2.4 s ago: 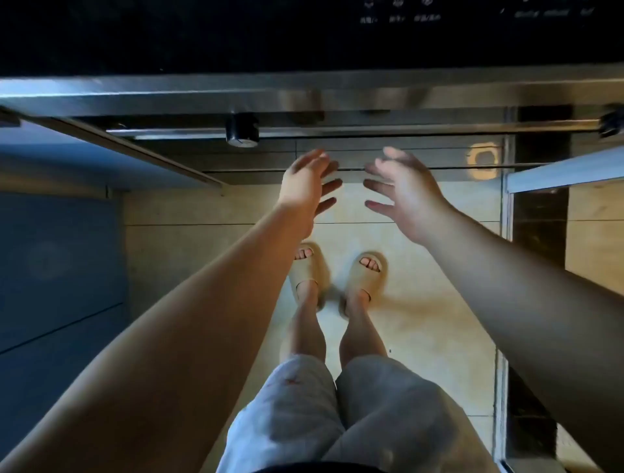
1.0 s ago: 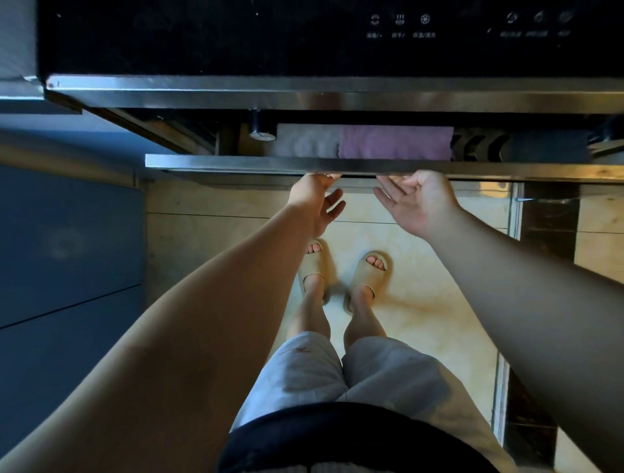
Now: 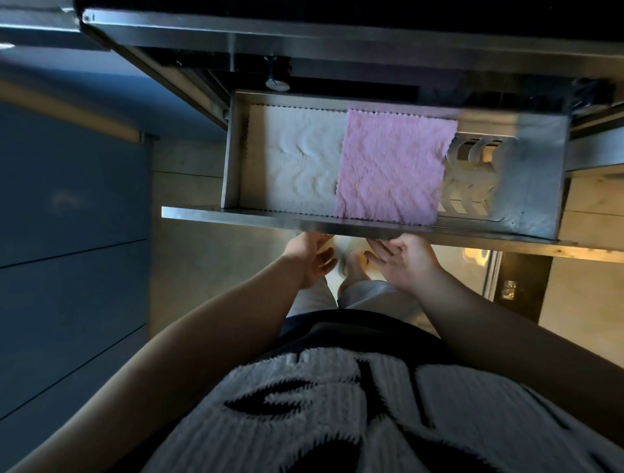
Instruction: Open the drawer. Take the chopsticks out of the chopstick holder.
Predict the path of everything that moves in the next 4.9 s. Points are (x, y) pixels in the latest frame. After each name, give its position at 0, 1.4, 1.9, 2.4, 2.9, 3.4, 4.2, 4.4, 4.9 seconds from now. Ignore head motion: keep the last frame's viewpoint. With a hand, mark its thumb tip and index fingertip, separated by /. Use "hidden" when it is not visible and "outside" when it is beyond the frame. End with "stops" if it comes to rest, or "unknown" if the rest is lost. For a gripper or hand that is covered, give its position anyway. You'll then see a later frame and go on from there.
stainless steel drawer: (392, 176) (148, 267) stops
left hand: (328, 242)/(330, 239) (95, 398)/(32, 385) outside outside outside outside outside outside outside
right hand: (391, 248)/(379, 234) (112, 372)/(59, 322) outside outside outside outside outside outside outside

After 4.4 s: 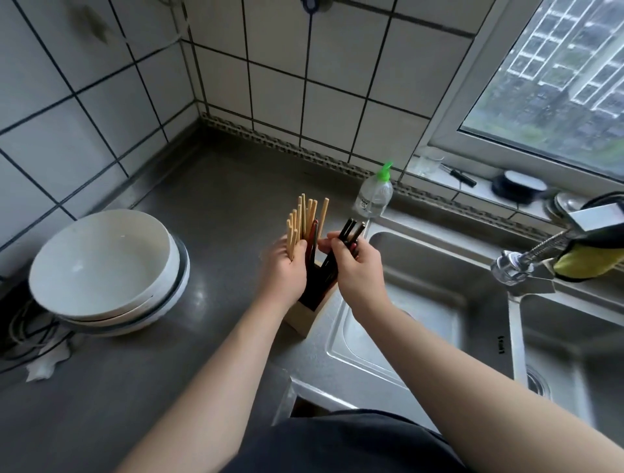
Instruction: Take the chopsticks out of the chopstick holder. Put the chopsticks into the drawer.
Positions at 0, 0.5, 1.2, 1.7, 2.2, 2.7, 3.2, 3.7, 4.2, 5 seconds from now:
bunch of light wooden chopsticks: (295, 242) (290, 241) (287, 245) (290, 246) (287, 239) (302, 223) outside outside hidden hidden
bunch of dark and red chopsticks: (339, 252) (349, 255) (340, 252) (347, 258) (382, 246) (501, 221) outside hidden hidden hidden
left hand: (299, 238)/(307, 244) (295, 231)/(301, 221) (297, 237)/(304, 229) (300, 239)/(311, 240) (297, 229)/(295, 207) (319, 194)/(310, 152) outside outside unknown
right hand: (336, 239)/(328, 237) (357, 232)/(342, 233) (328, 245)/(317, 246) (341, 249)/(333, 239) (393, 221)/(381, 211) (531, 185)/(513, 166) outside unknown

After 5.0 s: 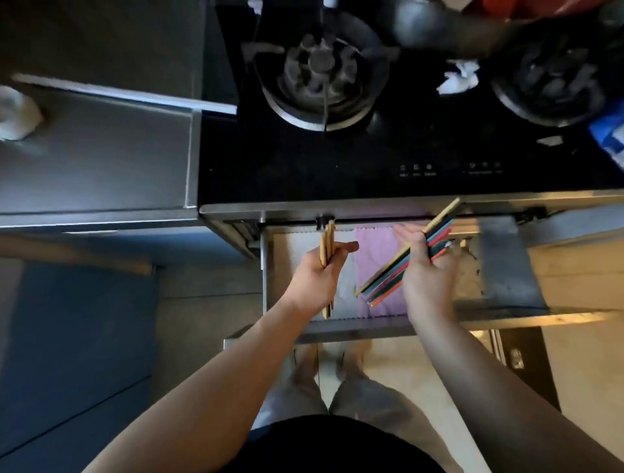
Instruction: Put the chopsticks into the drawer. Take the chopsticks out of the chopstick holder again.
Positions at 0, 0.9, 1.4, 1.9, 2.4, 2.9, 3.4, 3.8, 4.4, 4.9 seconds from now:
bunch of light wooden chopsticks: (328, 265) (331, 267) (338, 277) (338, 277) (338, 277) (338, 277) hidden hidden hidden hidden
bunch of dark and red chopsticks: (409, 258) (355, 266) (354, 283) (354, 283) (354, 283) (354, 283) hidden hidden hidden hidden
left hand: (341, 248)/(358, 247) (335, 263)/(339, 265) (330, 279)/(320, 272) (349, 293)/(332, 281) (312, 347)/(279, 315) outside outside unknown
right hand: (416, 232)/(398, 229) (351, 252)/(347, 257) (359, 271)/(360, 271) (387, 279)/(381, 270) (359, 333)/(334, 294) outside outside unknown

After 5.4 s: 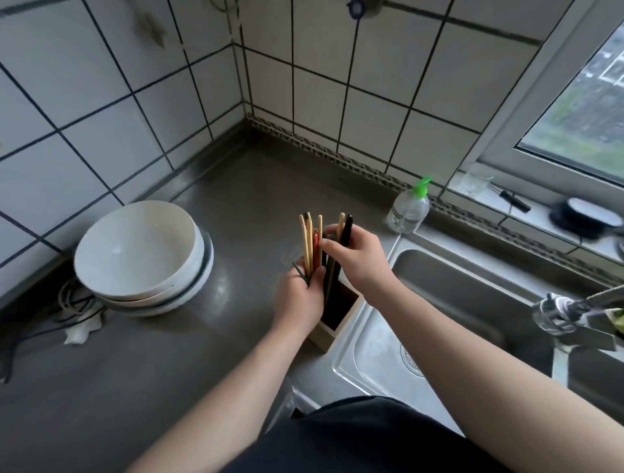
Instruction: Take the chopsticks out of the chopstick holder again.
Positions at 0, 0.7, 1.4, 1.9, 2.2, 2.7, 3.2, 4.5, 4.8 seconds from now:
bunch of wooden, red and green chopsticks: (310, 256) (310, 260) (298, 263) (289, 255) (269, 225) (379, 198) outside hidden hidden
bunch of black and wooden chopsticks: (338, 254) (353, 269) (363, 283) (378, 271) (424, 254) (605, 305) outside hidden hidden
left hand: (321, 266)/(327, 267) (324, 266)/(325, 263) (308, 266)/(319, 264) (293, 247)/(303, 241) (276, 212)/(281, 204) (391, 181)/(402, 180) outside unknown
right hand: (321, 242)/(322, 236) (333, 253)/(325, 247) (357, 261)/(345, 272) (383, 245)/(373, 237) (433, 223)/(423, 215) outside outside unknown

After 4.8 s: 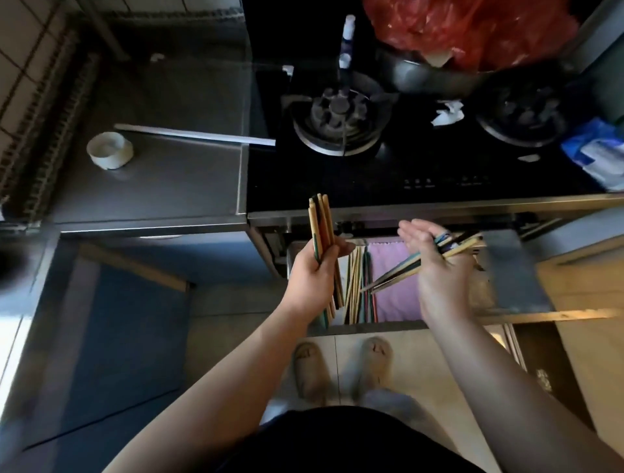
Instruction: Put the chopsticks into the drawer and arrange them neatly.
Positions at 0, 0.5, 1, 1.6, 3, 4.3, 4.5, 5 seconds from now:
bunch of wooden, red and green chopsticks: (327, 256) (376, 255) (358, 274) (344, 280) stops
bunch of black and wooden chopsticks: (424, 261) (426, 251) (387, 273) (369, 283) (374, 282) (380, 283) (381, 284) (370, 283)
left hand: (332, 247)/(345, 246) (377, 253)/(387, 253) (362, 272)/(368, 272) (342, 283)/(335, 276) (336, 288)/(335, 289) (348, 285)/(347, 288) (345, 287)/(345, 290) (342, 283)/(344, 288)
right hand: (420, 234)/(410, 224) (420, 236)/(412, 230) (379, 256)/(374, 257) (382, 281)/(380, 277) (376, 288)/(373, 287) (374, 282)/(374, 283) (375, 282)/(374, 285) (363, 283)/(367, 284)

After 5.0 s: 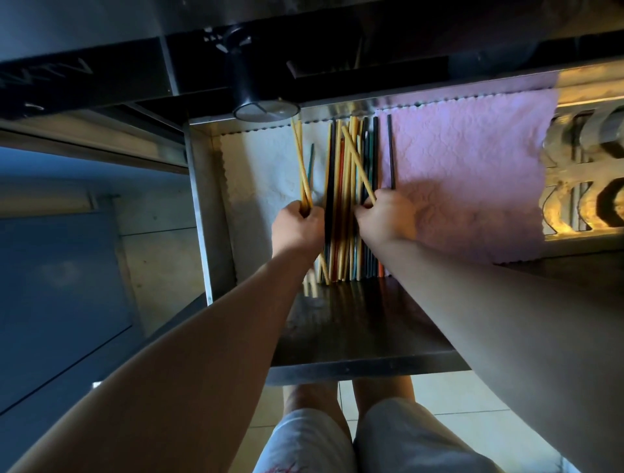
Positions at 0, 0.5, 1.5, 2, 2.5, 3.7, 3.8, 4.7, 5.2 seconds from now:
bunch of wooden, red and green chopsticks: (308, 203) (308, 204) (296, 205) (289, 207) (320, 202) (324, 202) (319, 201) (316, 204) (325, 199)
bunch of black and wooden chopsticks: (372, 197) (369, 199) (351, 199) (347, 197) (388, 192) (384, 200) (377, 199) (387, 193) (385, 196)
left hand: (313, 209)/(317, 219) (313, 214)/(315, 217) (301, 210)/(301, 226) (292, 212)/(295, 224) (333, 213)/(330, 218) (332, 212)/(331, 217) (324, 212)/(325, 216) (338, 216)/(333, 219) (336, 215)/(334, 216)
right hand: (358, 202)/(367, 201) (353, 205)/(367, 202) (335, 197)/(342, 200) (332, 192)/(344, 199) (375, 178)/(373, 199) (363, 200)/(369, 205) (357, 198)/(364, 200) (374, 184)/(374, 199) (366, 188)/(367, 205)

